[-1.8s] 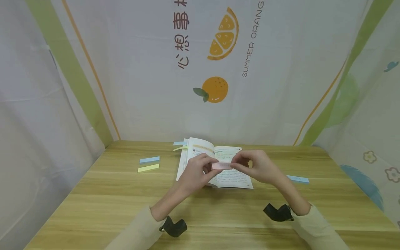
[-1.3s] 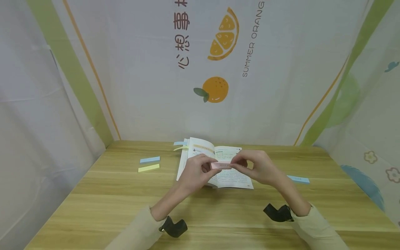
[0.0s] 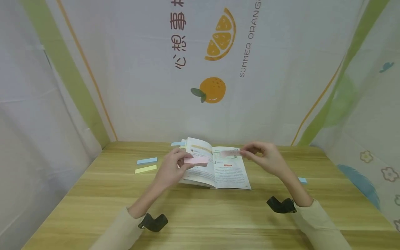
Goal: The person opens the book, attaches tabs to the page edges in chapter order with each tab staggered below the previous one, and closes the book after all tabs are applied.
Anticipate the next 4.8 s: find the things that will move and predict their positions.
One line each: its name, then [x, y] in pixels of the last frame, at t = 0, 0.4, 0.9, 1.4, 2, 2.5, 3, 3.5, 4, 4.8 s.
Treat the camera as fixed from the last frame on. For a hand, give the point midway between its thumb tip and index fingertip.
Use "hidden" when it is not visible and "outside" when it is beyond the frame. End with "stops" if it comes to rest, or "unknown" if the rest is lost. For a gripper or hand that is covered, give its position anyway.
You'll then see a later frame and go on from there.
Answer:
pink sticky tab pad: [196, 160] [182, 163] [165, 170] [151, 174] [148, 177] stops
single pink sticky tab: [231, 153] [232, 152] [233, 152] [233, 153] [234, 152] [239, 149] [241, 145] [245, 145] [249, 151] [247, 159]
left hand: [191, 163] [176, 166] [157, 172] [143, 176] [139, 181] [141, 174] [164, 158] [192, 153] [214, 153] [231, 162]
right hand: [239, 154] [240, 153] [241, 153] [240, 154] [241, 153] [243, 151] [246, 146] [251, 144] [252, 149] [250, 157]

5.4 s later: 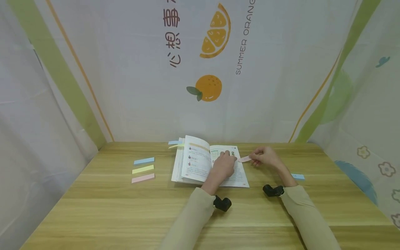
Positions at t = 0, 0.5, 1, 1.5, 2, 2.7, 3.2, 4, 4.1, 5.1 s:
left hand: [231, 163] [234, 164] [234, 165] [235, 164] [235, 164] [234, 166] [229, 164] [210, 164] [207, 166] [193, 178]
right hand: [247, 158] [249, 158] [243, 158] [239, 163] [241, 166] [238, 164] [238, 159] [232, 161] [232, 164] [235, 180]

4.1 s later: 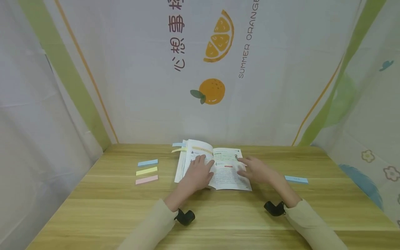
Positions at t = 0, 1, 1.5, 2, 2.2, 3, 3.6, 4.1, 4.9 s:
single pink sticky tab: hidden [251, 165] [251, 165] [250, 167] [250, 167] [252, 154] [252, 157] [250, 144] [228, 133]
left hand: [210, 168] [196, 179] stops
right hand: [235, 167] [238, 182] [237, 182] [236, 182] [236, 181] [236, 172] [241, 169] [240, 161] [224, 159]

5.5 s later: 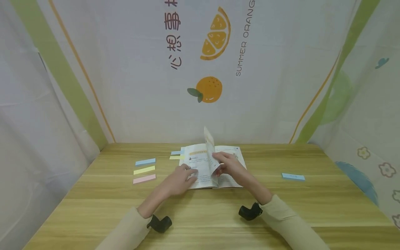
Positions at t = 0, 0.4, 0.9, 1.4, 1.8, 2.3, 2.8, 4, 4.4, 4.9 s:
single pink sticky tab: [206, 132] [188, 142] [184, 148] [179, 157] [178, 160] [175, 163] stops
left hand: [194, 175] [191, 161] [187, 162] [183, 169] [183, 173] [199, 174] [203, 177] stops
right hand: [208, 157] [204, 163] [205, 166] [209, 169] [208, 170] [207, 176] [206, 172] [206, 153] [206, 155] [207, 159]

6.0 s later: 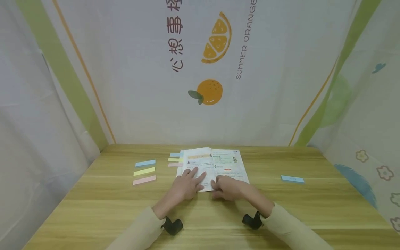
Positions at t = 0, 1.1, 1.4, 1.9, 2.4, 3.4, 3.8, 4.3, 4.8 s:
right hand: [210, 195] [211, 185] [221, 171] [240, 160] [261, 157] [286, 174] [289, 181] [290, 180] [286, 173]

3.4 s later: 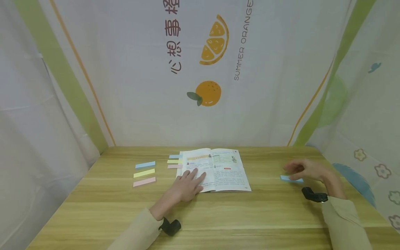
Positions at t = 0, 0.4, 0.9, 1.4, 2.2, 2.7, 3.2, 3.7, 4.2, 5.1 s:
blue sticky tab pad: [292, 178] [292, 179] [292, 179] [288, 172] [275, 161] [266, 158] [249, 161] [227, 168] [219, 172] [216, 169]
right hand: [285, 174] [289, 181] [289, 179] [285, 173] [273, 162] [264, 160] [246, 162] [226, 170] [218, 174] [220, 171]

